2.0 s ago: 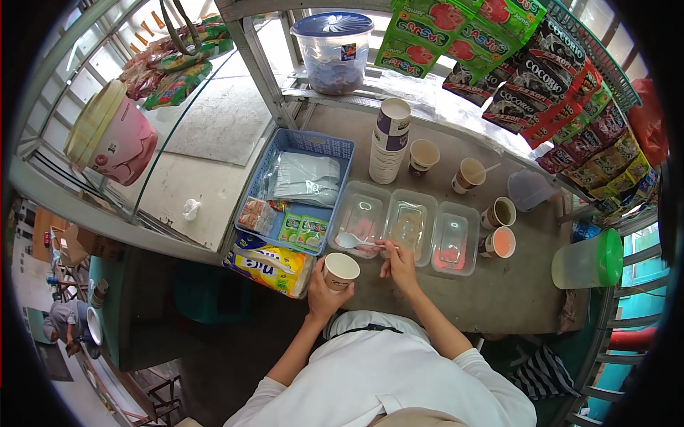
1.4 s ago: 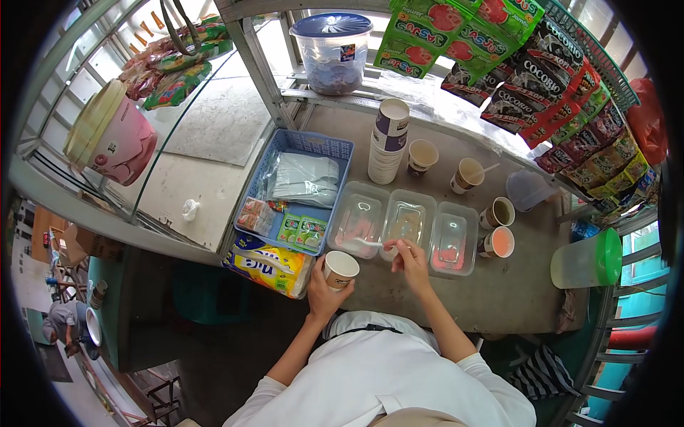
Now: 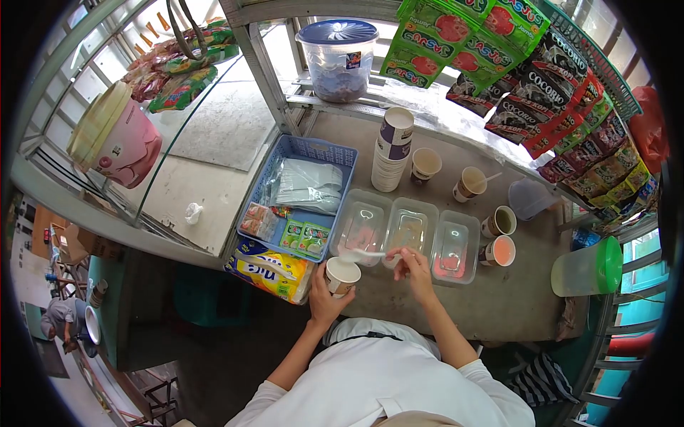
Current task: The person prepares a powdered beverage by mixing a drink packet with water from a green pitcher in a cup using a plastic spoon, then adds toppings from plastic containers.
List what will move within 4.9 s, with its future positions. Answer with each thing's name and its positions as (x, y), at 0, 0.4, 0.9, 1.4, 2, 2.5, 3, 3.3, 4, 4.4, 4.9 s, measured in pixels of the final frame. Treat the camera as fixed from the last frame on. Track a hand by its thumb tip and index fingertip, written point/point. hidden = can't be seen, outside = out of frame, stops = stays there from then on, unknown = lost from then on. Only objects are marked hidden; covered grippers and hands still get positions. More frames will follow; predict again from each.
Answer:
right hand: (403, 250)/(387, 255) (388, 250)/(378, 251) (384, 251)/(375, 250) (382, 252)/(374, 252) (384, 253)/(377, 253) (385, 251)/(377, 252) (383, 250)/(375, 251) (386, 249)/(376, 251) (400, 255)/(384, 260) (390, 249)/(383, 251) (386, 246)/(376, 249)

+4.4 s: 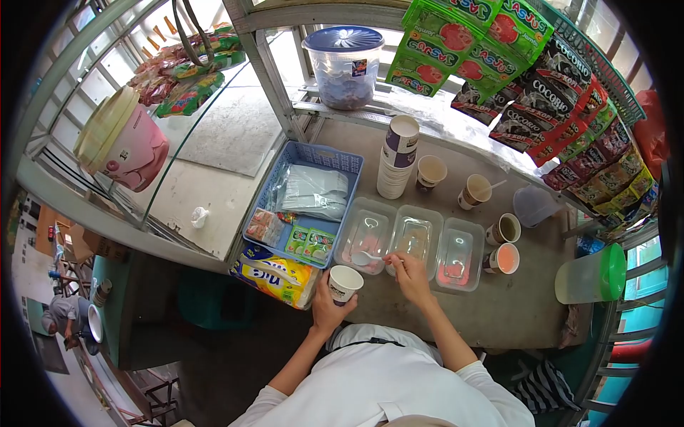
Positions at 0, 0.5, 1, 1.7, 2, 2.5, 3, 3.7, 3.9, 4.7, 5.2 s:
purple and white paper cup: (344, 284) (345, 283) (345, 283) (341, 295) (338, 289) (349, 288) (356, 293) (424, 321) (474, 316) (555, 298) (555, 295)
white plastic spoon: (372, 258) (366, 255) (372, 251) (377, 276) (380, 278) (367, 284) (358, 295) (450, 322) (486, 309) (563, 289) (561, 285)
left hand: (356, 296)/(328, 270) (356, 295)/(328, 269) (355, 295)/(326, 271) (365, 297)/(326, 279) (363, 294)/(330, 277) (368, 292)/(336, 271) (363, 299)/(344, 272) (430, 337)/(422, 301) (481, 330)/(470, 298) (557, 312)/(552, 285) (557, 306)/(553, 282)
right hand: (394, 256)/(387, 258) (390, 253)/(381, 256) (407, 248)/(392, 252) (425, 270)/(403, 274) (429, 273)/(407, 277) (403, 298)/(392, 295) (379, 314)/(373, 306) (456, 329)/(468, 303) (543, 318)/(561, 297) (627, 263)/(616, 251) (628, 272)/(619, 255)

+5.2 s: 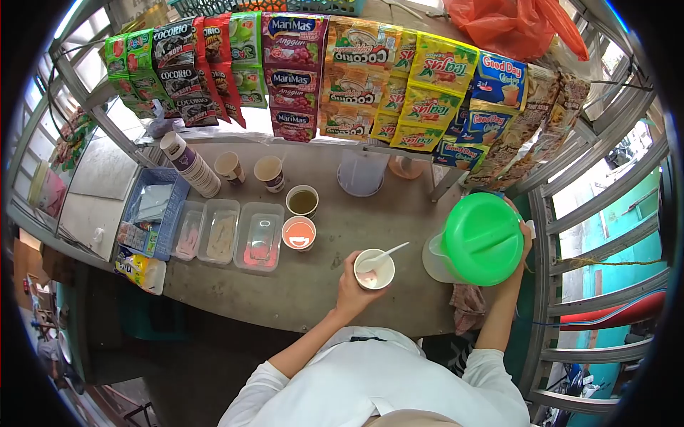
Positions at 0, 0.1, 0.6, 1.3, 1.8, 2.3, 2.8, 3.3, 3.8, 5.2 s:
purple and white paper cup: (374, 270) (373, 268) (372, 267) (365, 272) (363, 273) (370, 268) (376, 267) (377, 267) (359, 286) (356, 285)
white plastic spoon: (384, 255) (382, 252) (381, 250) (371, 254) (368, 255) (375, 251) (380, 250) (381, 249) (368, 273) (364, 293)
clear pitcher with green lid: (476, 242) (472, 244) (457, 246) (438, 252) (432, 254) (442, 252) (445, 252) (466, 245) (478, 234) (478, 234)
left hand: (389, 284)/(361, 253) (389, 282)/(361, 250) (385, 281)/(358, 249) (380, 284)/(352, 254) (379, 285)/(350, 257) (388, 282)/(356, 250) (392, 281)/(362, 248) (393, 280)/(363, 248) (374, 298)/(349, 269) (369, 297)/(346, 269)
right hand: (523, 221)/(502, 201) (520, 223)/(499, 202) (501, 224)/(480, 201) (478, 230)/(458, 204) (471, 233)/(451, 205) (482, 231)/(461, 207) (486, 231)/(465, 206) (512, 222)/(488, 198) (531, 216)/(512, 211) (367, 299)/(364, 295)

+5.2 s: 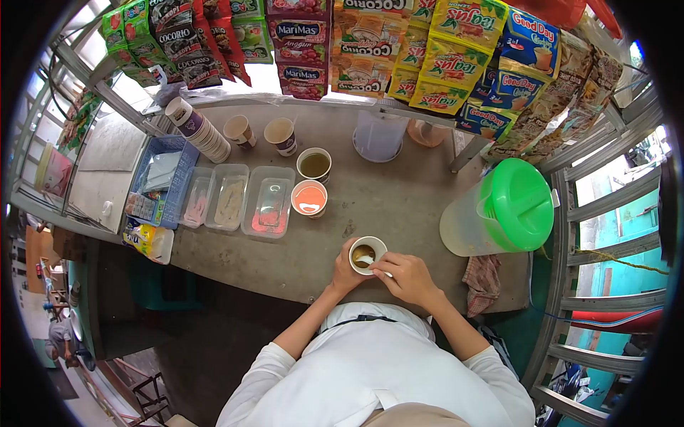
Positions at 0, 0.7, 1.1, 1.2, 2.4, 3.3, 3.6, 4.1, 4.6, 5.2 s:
pink checked cloth: (482, 283) (482, 283) (482, 283) (482, 283) (480, 279) (501, 276) stops
right hand: (378, 272)/(375, 268) (442, 263)/(484, 258) (456, 246)/(499, 238) (457, 246)/(499, 238) (471, 252)/(483, 242) (503, 258)/(511, 246) (451, 236)/(506, 234) (466, 236)/(511, 233) (385, 269)/(385, 259) (386, 267)/(385, 262)

